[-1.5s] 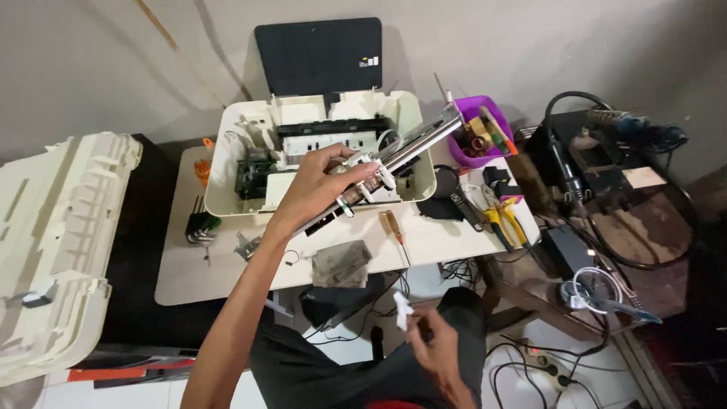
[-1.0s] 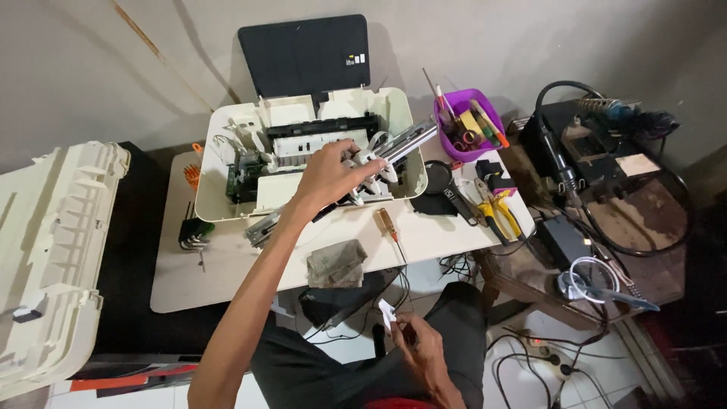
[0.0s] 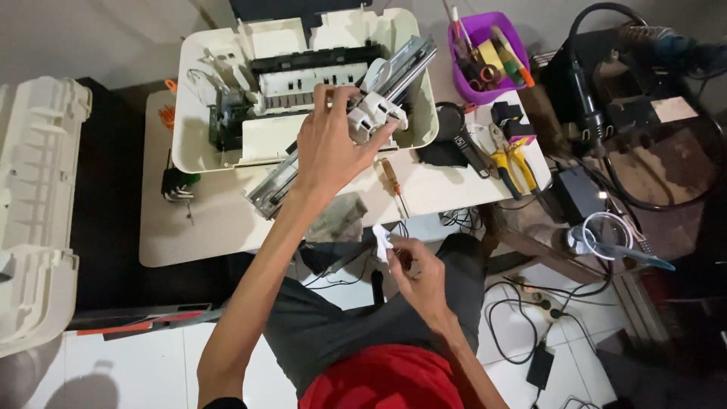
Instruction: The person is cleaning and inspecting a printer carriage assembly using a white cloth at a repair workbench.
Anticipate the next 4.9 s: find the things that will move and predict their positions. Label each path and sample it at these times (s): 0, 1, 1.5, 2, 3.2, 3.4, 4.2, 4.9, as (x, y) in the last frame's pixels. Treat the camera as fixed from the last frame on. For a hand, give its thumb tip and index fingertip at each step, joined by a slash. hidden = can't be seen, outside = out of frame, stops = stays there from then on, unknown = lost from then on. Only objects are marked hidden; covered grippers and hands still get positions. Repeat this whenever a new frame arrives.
ink-stained white cloth: (382, 242) (388, 209) (385, 215) (400, 215) (384, 240) (366, 240) (390, 257) (374, 266)
left hand: (393, 131)/(356, 96) (395, 231)/(378, 218) (353, 220)/(354, 225) (369, 243)/(366, 248) (335, 258)/(340, 238) (339, 253)/(347, 233) (378, 288)/(382, 292) (379, 262)/(371, 266)
right hand: (391, 253)/(390, 248) (395, 225)/(391, 220) (423, 211)/(424, 211) (441, 200)/(441, 197) (444, 238)/(465, 228) (377, 266)/(390, 236) (418, 240)/(411, 231) (396, 245)/(379, 231)

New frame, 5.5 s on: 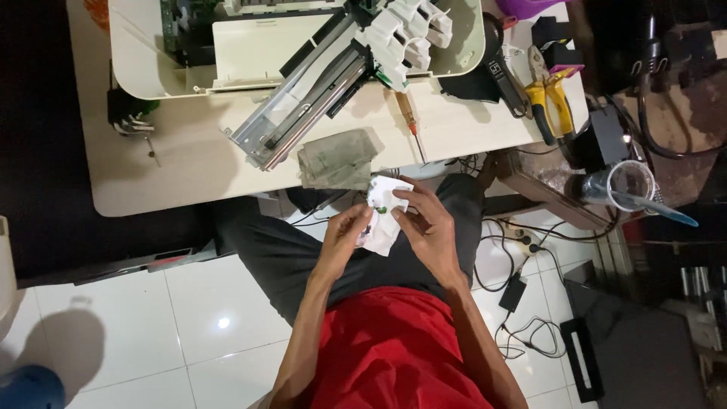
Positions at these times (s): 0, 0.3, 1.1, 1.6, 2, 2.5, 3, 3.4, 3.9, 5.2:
printer carriage assembly with metal rail: (359, 57) (359, 57) (359, 57) (359, 57) (359, 57) (359, 57) (378, 36) (374, 44) (379, 44) (371, 136)
ink-stained white cloth: (384, 214) (385, 214) (381, 213) (397, 202) (410, 190) (435, 203) (467, 211) (454, 210) (474, 216) (397, 188)
left hand: (375, 208)/(379, 214) (375, 218)/(374, 217) (380, 222)/(374, 190) (387, 196)/(382, 192) (402, 188)/(399, 186) (413, 100)/(377, 52) (400, 118)/outside (374, 103)/outside (375, 104)/outside (396, 198)/(369, 131)
right hand: (395, 211)/(394, 188) (390, 217)/(396, 186) (387, 219)/(385, 201) (403, 190)/(401, 186) (404, 191)/(410, 179) (438, 199)/(420, 178) (471, 207)/(474, 205) (458, 204)/(449, 196) (473, 208)/(476, 205) (407, 183)/(381, 170)

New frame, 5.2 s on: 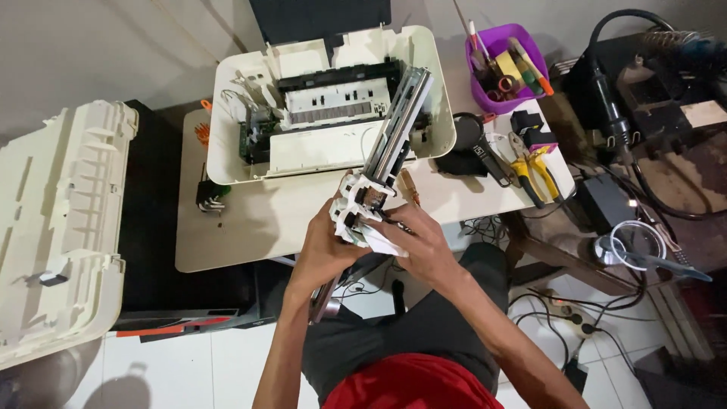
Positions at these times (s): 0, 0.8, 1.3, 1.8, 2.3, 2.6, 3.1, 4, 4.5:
printer carriage assembly with metal rail: (366, 202) (359, 201) (352, 198) (352, 197) (356, 197) (354, 199) (350, 198) (358, 200) (367, 202)
ink-stained white cloth: (384, 239) (367, 234) (357, 234) (358, 234) (361, 233) (359, 232) (358, 232) (411, 216) (393, 228)
left hand: (383, 246)/(364, 198) (369, 240)/(351, 192) (370, 234)/(356, 196) (359, 225)/(357, 195) (360, 231)/(356, 203) (363, 233)/(351, 196) (361, 231)/(351, 205) (389, 238)/(375, 199) (365, 250)/(365, 218)
right hand: (391, 234)/(372, 225) (374, 230)/(361, 227) (367, 223)/(355, 227) (373, 225)/(357, 225) (383, 221)/(361, 223) (379, 227)/(357, 226) (383, 221)/(348, 222) (412, 215)/(402, 226) (396, 231)/(387, 225)

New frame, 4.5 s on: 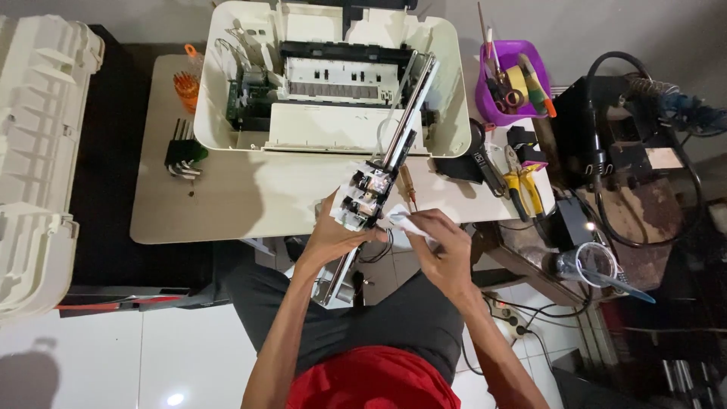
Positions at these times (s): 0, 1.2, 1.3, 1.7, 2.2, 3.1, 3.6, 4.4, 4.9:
ink-stained white cloth: (407, 223) (374, 226) (377, 226) (402, 229) (393, 232) (382, 228) (379, 219) (390, 219) (387, 221)
left hand: (361, 240)/(360, 207) (375, 232)/(354, 173) (376, 230)/(352, 171) (380, 234)/(362, 173) (394, 223)/(377, 165) (376, 218)/(370, 170) (388, 223)/(373, 169) (383, 228)/(365, 171) (377, 228)/(363, 168)
right hand: (408, 226)/(402, 219) (397, 221)/(374, 219) (404, 224)/(379, 222) (410, 223)/(391, 221) (407, 240)/(388, 218) (404, 226)/(368, 213) (406, 225)/(374, 212) (410, 218)/(376, 212) (410, 219)/(375, 210)

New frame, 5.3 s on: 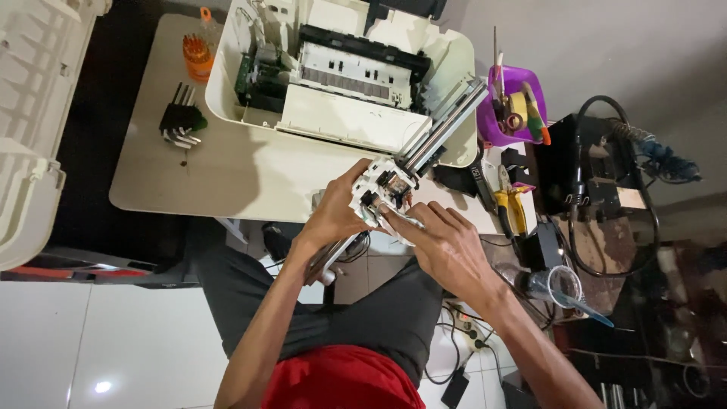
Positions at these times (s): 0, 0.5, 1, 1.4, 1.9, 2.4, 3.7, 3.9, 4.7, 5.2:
ink-stained white cloth: (399, 225) (425, 222) (413, 228) (397, 225) (395, 228) (392, 221) (387, 221) (385, 220) (386, 214) (388, 212)
left hand: (394, 223)/(385, 161) (385, 233)/(367, 163) (383, 216)/(373, 160) (388, 243)/(378, 165) (383, 232)/(380, 170) (367, 184)/(374, 168) (368, 185)/(377, 174) (369, 184)/(378, 169) (359, 177)/(368, 163) (364, 173)/(371, 160)
right hand: (419, 226)/(383, 213) (431, 230)/(418, 216) (421, 229)/(410, 217) (411, 222)/(385, 212) (404, 226)/(388, 218) (402, 223)/(387, 212) (408, 229)/(379, 213) (403, 231)/(377, 213) (404, 216)/(386, 206) (404, 218)/(386, 208)

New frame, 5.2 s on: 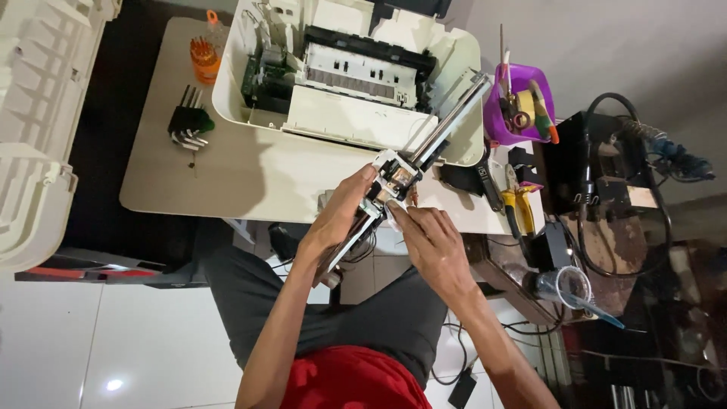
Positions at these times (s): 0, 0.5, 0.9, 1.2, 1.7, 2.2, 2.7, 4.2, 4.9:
ink-stained white cloth: (393, 214) (399, 211) (397, 213) (417, 217) (393, 216) (392, 211) (396, 209) (400, 229) (397, 211)
left hand: (369, 175)/(375, 161) (369, 173)/(378, 162) (367, 173)/(378, 163) (365, 173)/(377, 164) (365, 180)/(371, 160) (373, 173)/(382, 164) (380, 175)/(382, 169) (373, 176)/(385, 169) (371, 178)/(389, 174)
right hand: (409, 219)/(391, 209) (411, 216)/(394, 206) (407, 223)/(396, 208) (427, 222)/(424, 213) (402, 217)/(387, 206) (410, 219)/(390, 202) (413, 226)/(396, 206) (410, 223)/(392, 216) (408, 215)/(395, 208)

